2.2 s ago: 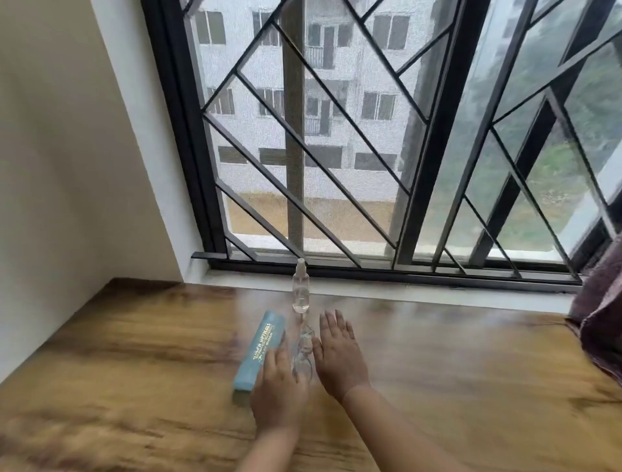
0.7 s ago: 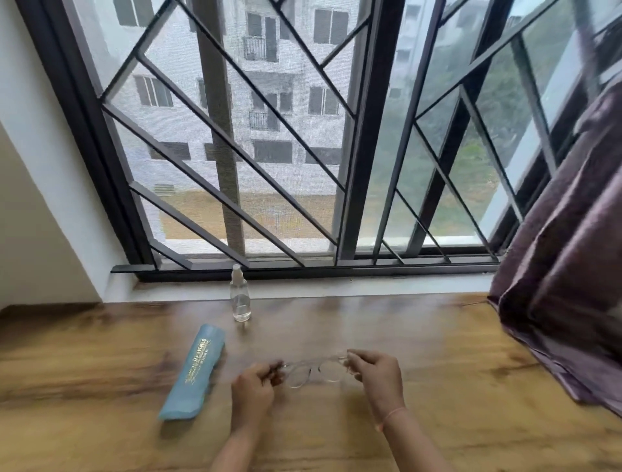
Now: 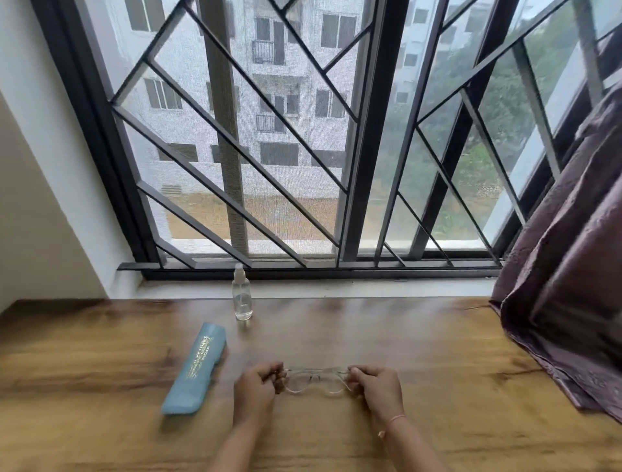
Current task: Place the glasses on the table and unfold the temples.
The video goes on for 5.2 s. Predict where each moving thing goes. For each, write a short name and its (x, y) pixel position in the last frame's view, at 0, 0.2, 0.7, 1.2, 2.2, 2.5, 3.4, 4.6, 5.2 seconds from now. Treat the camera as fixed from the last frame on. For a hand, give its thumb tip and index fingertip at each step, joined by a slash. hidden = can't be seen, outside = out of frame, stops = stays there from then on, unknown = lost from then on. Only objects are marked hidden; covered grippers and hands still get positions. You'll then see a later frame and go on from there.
clear-framed eyeglasses: (316, 380) (316, 380) (315, 381) (325, 364) (327, 364) (328, 362) (294, 356) (328, 349) (340, 332)
left hand: (269, 381)/(283, 365) (269, 380)/(282, 367) (270, 383)/(281, 366) (311, 363)/(313, 350) (302, 362)/(312, 355) (304, 354)/(312, 349) (283, 332)/(285, 321) (311, 345)/(304, 327) (348, 366)/(353, 358)
right hand: (352, 374)/(347, 376) (349, 374)/(344, 378) (349, 371)/(344, 377) (347, 380)/(341, 383) (338, 361)/(330, 348) (348, 363)/(340, 354) (311, 361)/(307, 351) (349, 335)/(351, 327) (358, 330)/(360, 315)

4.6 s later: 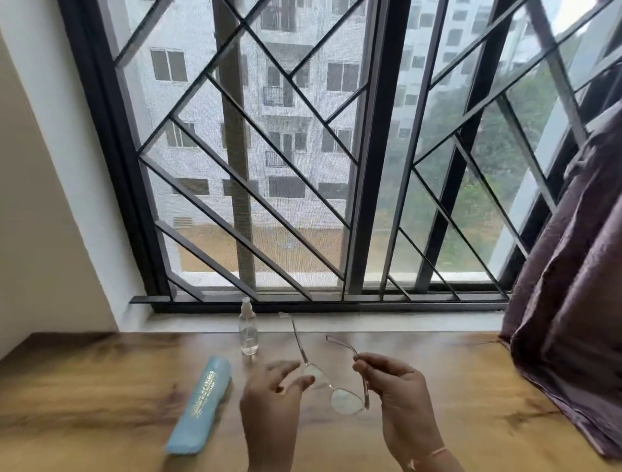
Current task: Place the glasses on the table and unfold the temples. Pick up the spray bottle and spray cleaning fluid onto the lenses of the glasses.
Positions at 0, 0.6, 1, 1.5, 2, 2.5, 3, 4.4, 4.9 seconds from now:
clear-framed eyeglasses: (329, 384) (341, 368) (360, 400) (335, 399) (330, 415) (328, 415) (322, 421) stops
small clear spray bottle: (249, 330) (249, 330) (249, 330) (249, 330) (249, 330) (249, 330) (249, 330) (403, 367) (431, 414)
left hand: (315, 381)/(308, 362) (352, 404)/(357, 396) (348, 406)/(341, 402) (295, 396)/(296, 391) (290, 412)/(294, 414) (290, 412)/(293, 413) (281, 393)/(283, 407) (393, 378)/(402, 372) (418, 414)/(423, 414)
right hand: (352, 371)/(354, 363) (361, 366)/(363, 350) (384, 376)/(377, 371) (375, 395)/(371, 388) (364, 415)/(363, 411) (363, 416)/(361, 414) (349, 368)/(357, 362) (397, 370)/(401, 361) (416, 413)/(415, 411)

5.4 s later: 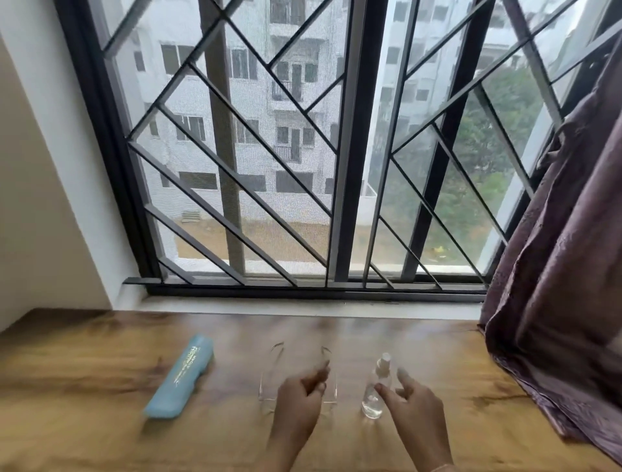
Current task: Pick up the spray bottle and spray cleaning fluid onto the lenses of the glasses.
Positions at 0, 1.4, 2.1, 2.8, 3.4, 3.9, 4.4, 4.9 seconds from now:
clear-framed eyeglasses: (274, 389) (290, 353) (290, 309) (296, 286) (300, 285) (300, 285) (299, 284) (300, 274)
small clear spray bottle: (377, 389) (342, 365) (342, 365) (365, 367) (354, 313) (339, 303) (322, 292) (292, 298)
left hand: (320, 390)/(329, 362) (258, 349)/(264, 334) (252, 300)/(255, 289) (261, 290)/(264, 280) (264, 288)/(266, 277) unknown
right hand: (379, 389)/(388, 370) (339, 357)/(331, 357) (368, 305)/(375, 282) (359, 388)/(395, 344) (382, 321)/(373, 306) unknown

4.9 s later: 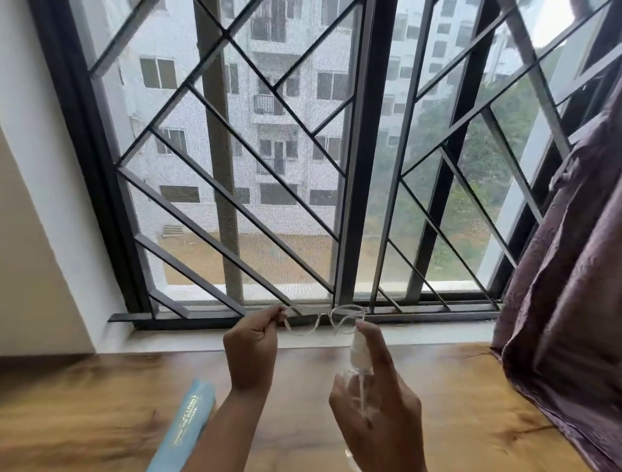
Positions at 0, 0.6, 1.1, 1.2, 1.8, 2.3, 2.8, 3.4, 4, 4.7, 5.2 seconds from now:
clear-framed eyeglasses: (324, 318) (322, 315) (320, 315) (318, 315) (316, 317) (316, 318) (292, 300) (288, 311) (308, 346) (314, 319) (316, 309)
small clear spray bottle: (362, 389) (400, 384) (419, 381) (425, 383) (424, 436) (425, 432) (425, 432) (425, 432) (425, 432) (424, 437) (356, 361)
left hand: (276, 317)/(282, 304) (275, 311)/(279, 300) (273, 312)/(278, 299) (271, 311)/(275, 298) (268, 314)/(272, 299) (268, 314)/(270, 296) (286, 336)/(288, 326) (322, 347)/(322, 342) (258, 337)/(260, 305) (269, 317)/(276, 307) (272, 306)/(279, 298)
right hand: (337, 387)/(350, 322) (377, 377)/(406, 310) (387, 375)/(429, 325) (389, 375)/(435, 332) (390, 436)/(416, 422) (415, 382)/(437, 374) (327, 366)/(331, 353) (318, 355)/(318, 348) (351, 348)/(347, 341) (396, 431)/(447, 387) (335, 362)/(358, 303)

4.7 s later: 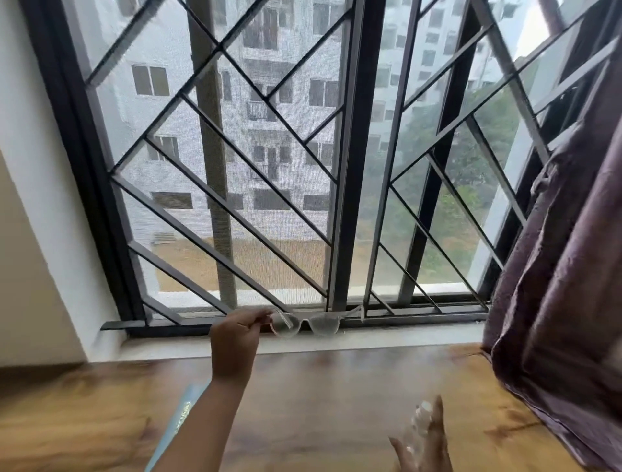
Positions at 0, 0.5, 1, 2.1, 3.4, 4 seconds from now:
clear-framed eyeglasses: (307, 322) (309, 313) (310, 310) (302, 311) (299, 319) (307, 341)
small clear spray bottle: (416, 436) (347, 361) (345, 361) (387, 365) (426, 418) (426, 418)
left hand: (263, 322)/(270, 311) (266, 310)/(273, 302) (266, 306)/(275, 298) (258, 309)/(265, 302) (251, 321)/(260, 308) (258, 333)/(268, 319)
right hand: (389, 431)/(437, 386) (328, 363)/(349, 305) (328, 359)/(342, 312) (367, 355)/(394, 318) (408, 377)/(449, 368) (353, 344)/(347, 326)

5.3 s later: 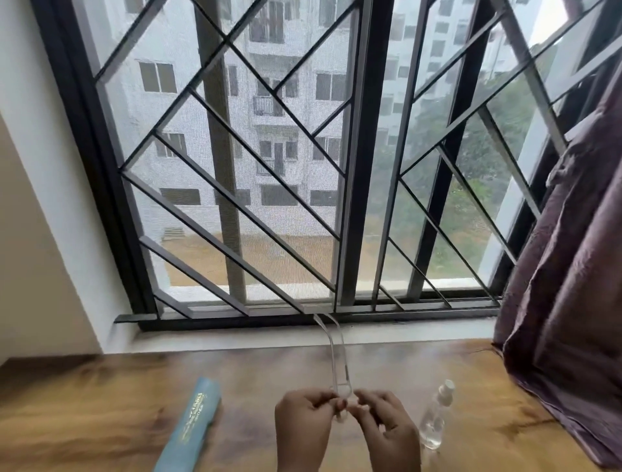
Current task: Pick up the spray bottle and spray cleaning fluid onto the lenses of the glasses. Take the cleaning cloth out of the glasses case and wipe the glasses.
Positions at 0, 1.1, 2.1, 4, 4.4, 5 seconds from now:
clear-framed eyeglasses: (341, 381) (323, 423) stops
light blue glasses case: (190, 426) (190, 426) (157, 444) (120, 446) (124, 444) (128, 442)
left hand: (343, 405)/(348, 406) (286, 409)/(287, 416) (203, 456)/(128, 448) (182, 458)/(154, 439) (192, 449)/(180, 437) (175, 441)/(176, 442)
right hand: (349, 404)/(352, 388) (359, 425)/(347, 423) (221, 452)/(213, 409) (169, 452)/(191, 391) (175, 436)/(191, 394) (171, 459)/(191, 449)

